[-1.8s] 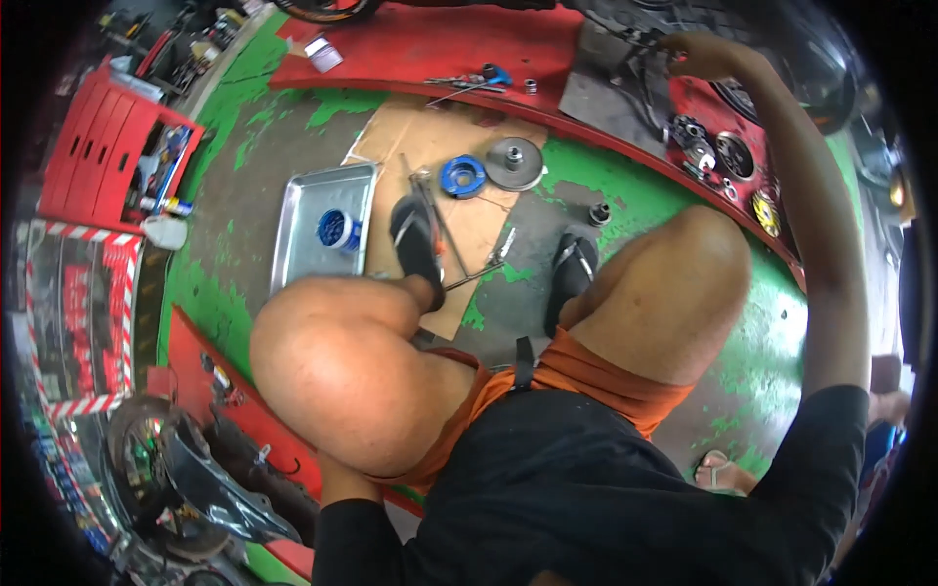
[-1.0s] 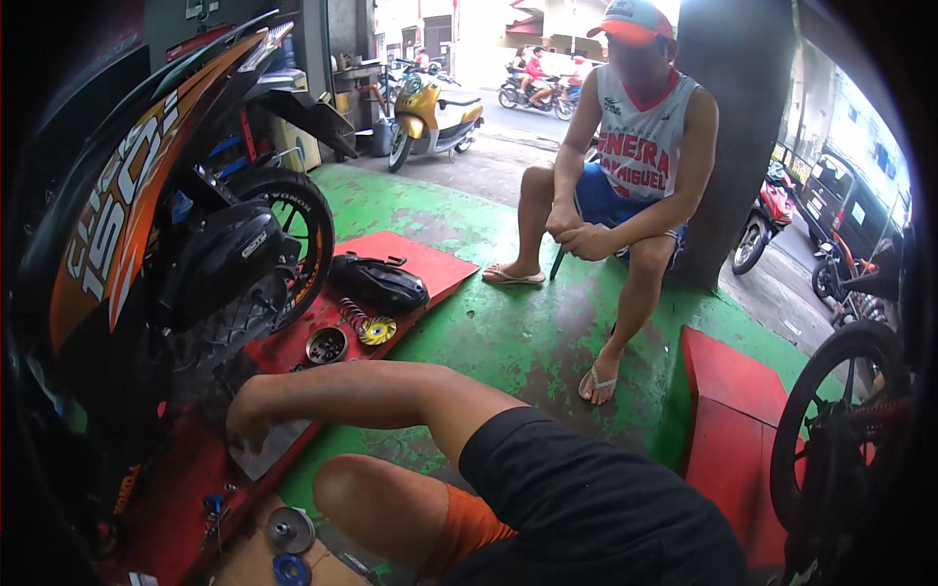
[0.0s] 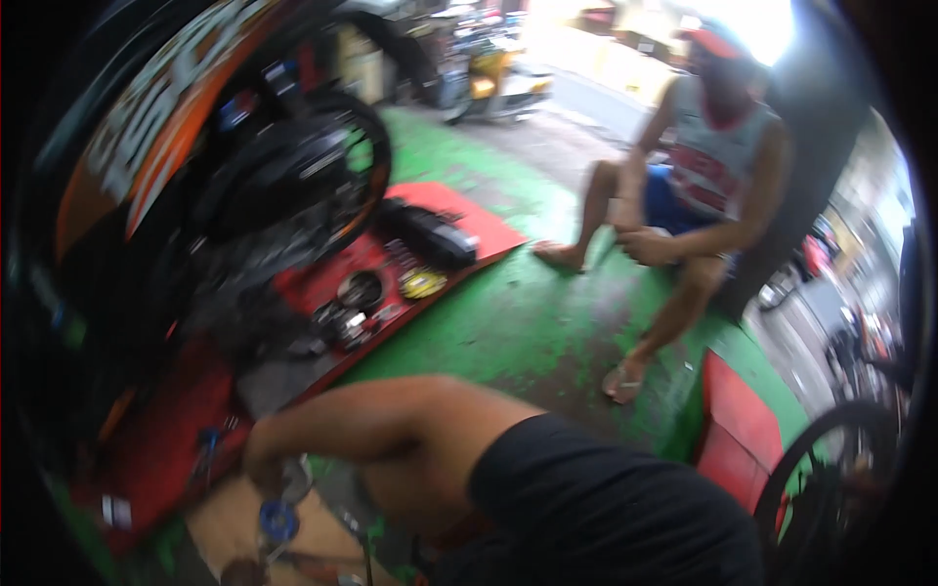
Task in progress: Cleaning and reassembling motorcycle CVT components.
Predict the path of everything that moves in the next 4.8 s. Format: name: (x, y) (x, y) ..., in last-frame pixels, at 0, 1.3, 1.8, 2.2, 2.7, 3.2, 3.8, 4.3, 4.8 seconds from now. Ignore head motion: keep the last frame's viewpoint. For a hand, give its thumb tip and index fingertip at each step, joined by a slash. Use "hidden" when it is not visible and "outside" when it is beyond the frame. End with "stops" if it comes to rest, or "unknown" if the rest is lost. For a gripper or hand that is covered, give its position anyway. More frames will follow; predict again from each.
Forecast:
left hand: (266, 574)/(257, 570) (284, 571)/(273, 567) (288, 571)/(278, 562) (285, 577)/(272, 567) (288, 569)/(279, 562) (292, 576)/(277, 569) (284, 564)/(276, 577) outside/(279, 579) (282, 584)/(274, 573)
right hand: (286, 493)/(285, 482) (288, 485)/(285, 474) (296, 482)/(289, 470) (289, 487)/(288, 475) (293, 483)/(293, 471) (298, 478)/(296, 466) (296, 484)/(286, 471) (279, 509)/(274, 492) (275, 514)/(262, 497)

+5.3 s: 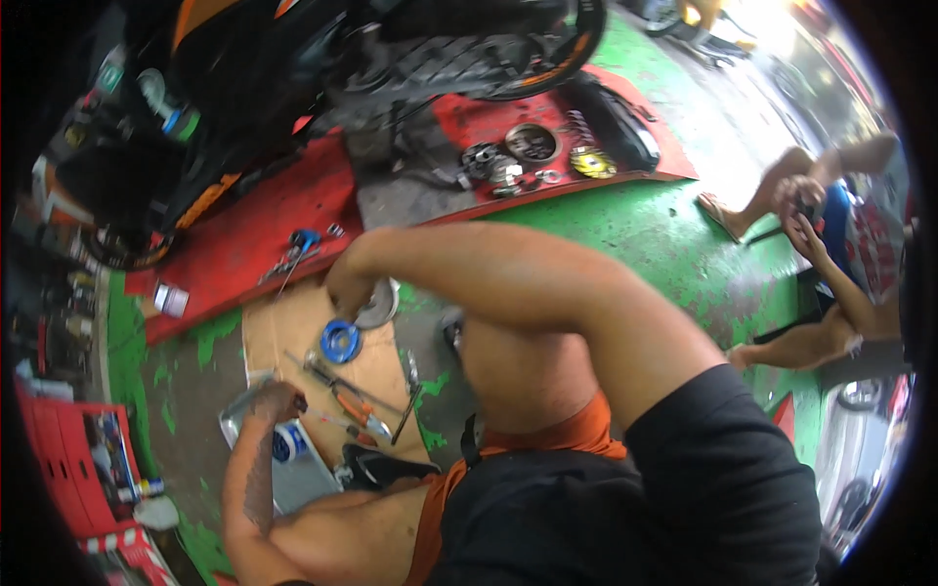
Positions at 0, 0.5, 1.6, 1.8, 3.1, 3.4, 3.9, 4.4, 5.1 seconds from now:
dark-handled screwdriver: (308, 412) hidden hidden hidden hidden (315, 409) (305, 399) (303, 396) (311, 390)
left hand: (291, 420)/(298, 412) (284, 421)/(287, 419) (298, 402)/(305, 393) (305, 395)/(311, 388) (311, 402)/(314, 393) (310, 422)/(308, 409) (308, 414)/(291, 417) (308, 412)/(292, 408) (312, 413)/(299, 403)
right hand: (351, 329)/(348, 307) (349, 315)/(343, 301) (363, 305)/(368, 294) (369, 305)/(373, 292) (379, 298)/(379, 285) (382, 307)/(372, 289) (361, 312)/(357, 297) stops

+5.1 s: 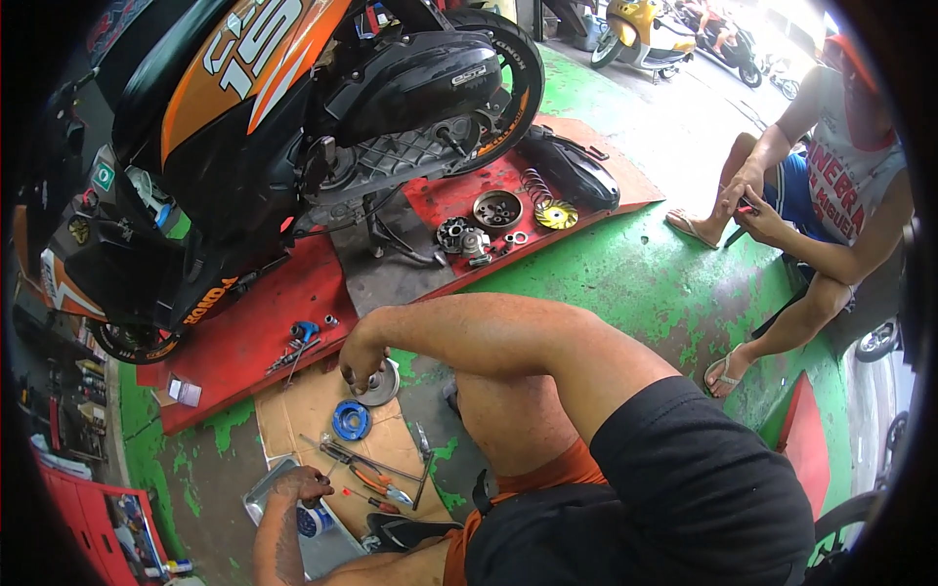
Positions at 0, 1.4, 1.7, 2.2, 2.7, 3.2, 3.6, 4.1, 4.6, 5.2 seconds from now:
steel pulley sheave with hub: (375, 382) (375, 382) (375, 382) (375, 382) (375, 382) (375, 382) (370, 385) (363, 379) (354, 355) (383, 388)
dark-handled screwdriver: (325, 478) (319, 485) (322, 487) (326, 491) (315, 474) (328, 491) (332, 491) (331, 500) stops
left hand: (330, 498)/(317, 491) (326, 502)/(315, 495) (327, 510)/(320, 514) (329, 511)/(322, 501) (318, 499)/(309, 480) (324, 510)/(319, 493) (329, 508)/(325, 493) (327, 519)/(323, 503) stops
right hand: (357, 402)/(355, 390) (359, 403)/(350, 391) (361, 407)/(346, 394) (366, 391)/(360, 375) (335, 366)/(319, 352) (394, 379)/(400, 371) (382, 374)/(391, 368) (393, 365)/(387, 367) (389, 346)/(381, 344) (395, 376)/(398, 367)

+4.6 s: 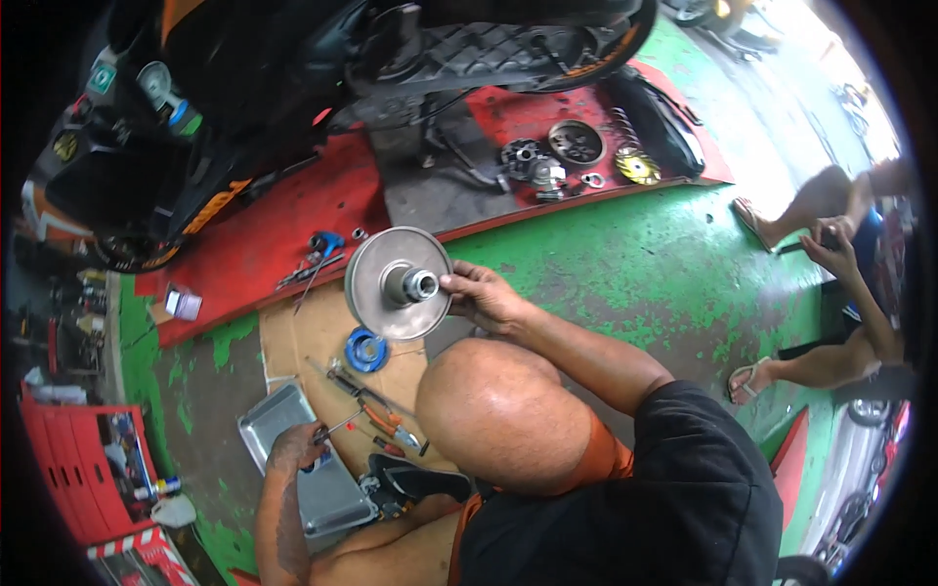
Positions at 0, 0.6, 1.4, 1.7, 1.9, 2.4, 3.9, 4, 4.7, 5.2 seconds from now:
steel pulley sheave with hub: (400, 283) (417, 313) (400, 310) stops
dark-handled screwdriver: (331, 431) (335, 429) (342, 379) (349, 355) (373, 355) (378, 372) (374, 369) (373, 369) (356, 379) (368, 378)
silver variator ramp plate: (547, 174) (547, 174) (547, 174) (547, 174) (545, 175) (547, 183) (521, 204) (521, 204) (533, 197) (533, 197)
left hand: (327, 451)/(326, 433) (328, 451)/(327, 432) (342, 397)/(330, 389) (367, 368)/(355, 367) (385, 372)/(370, 371) (392, 388)/(381, 388) (385, 386)/(377, 387) (386, 385)/(379, 385) (368, 395)/(360, 395) (380, 396)/(370, 395)
right hand: (444, 278)/(431, 270) (433, 302)/(436, 290) (438, 320)/(431, 295) (445, 305)/(443, 290) (536, 185)/(535, 170) (540, 149)/(532, 144) (517, 229)/(512, 183) (519, 228)/(513, 184) (570, 185)/(577, 172) (582, 149)/(576, 136)

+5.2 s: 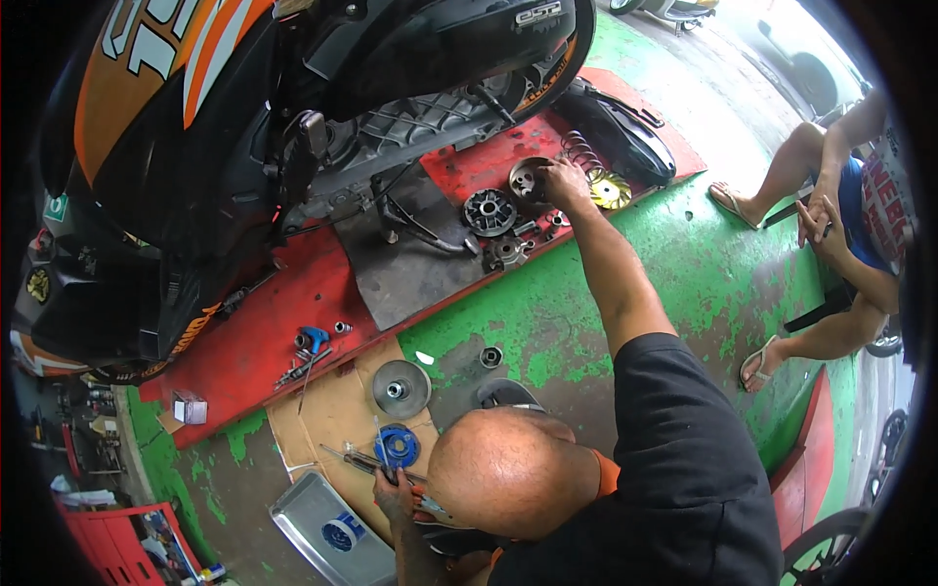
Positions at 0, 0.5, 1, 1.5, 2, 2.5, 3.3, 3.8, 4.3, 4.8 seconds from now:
small dark roller weight: hidden (580, 184) (596, 191) (607, 183) (725, 177) (684, 169) (638, 182) (638, 187) hidden hidden
right hand: (545, 184)/(537, 171) (582, 196)/(571, 170) (619, 196)/(577, 181) (630, 191)/(593, 166) (741, 188)/(717, 160) (689, 180)/(678, 156) (654, 189)/(641, 157) (663, 194)/(646, 156) (557, 208)/(564, 188) (522, 216)/(529, 196)

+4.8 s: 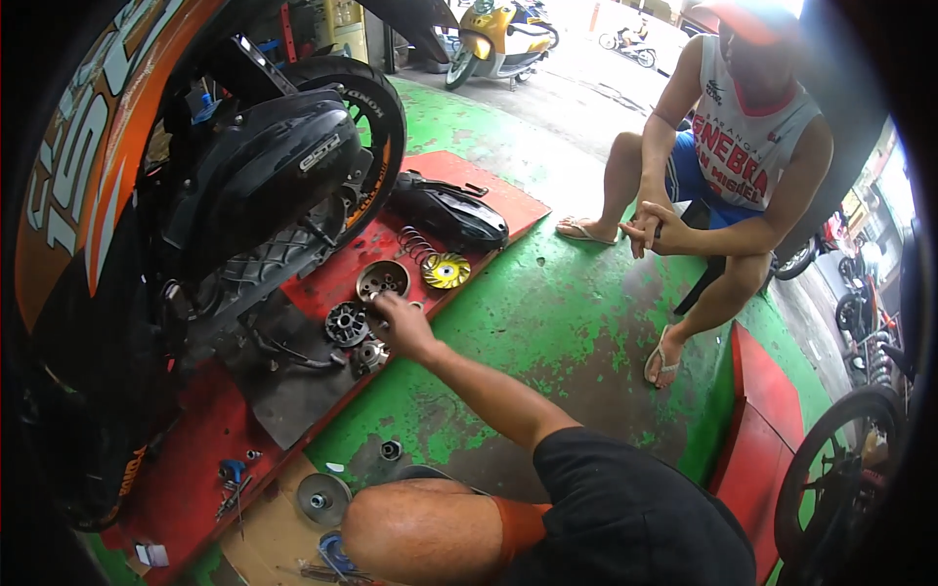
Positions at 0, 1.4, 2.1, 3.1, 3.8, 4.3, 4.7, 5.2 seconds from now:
dark-handled screwdriver: (331, 565) outside outside (345, 581) (347, 573) (352, 572) (336, 577) outside
round blue pulley part: (334, 552) (334, 552) (355, 555) (359, 557) (359, 554) (364, 551) (354, 556) (356, 556)
left hand: (361, 574)/(354, 575) outside outside (348, 584)/(354, 581) outside/(346, 579) outside/(350, 576) outside/(341, 585) outside
right hand: (371, 323)/(372, 304) (375, 535)/(348, 541) (386, 561)/(346, 548) (382, 563)/(345, 551) (385, 561)/(346, 549) (347, 551)/(345, 551) (324, 543)/(326, 539) (366, 547)/(359, 531)

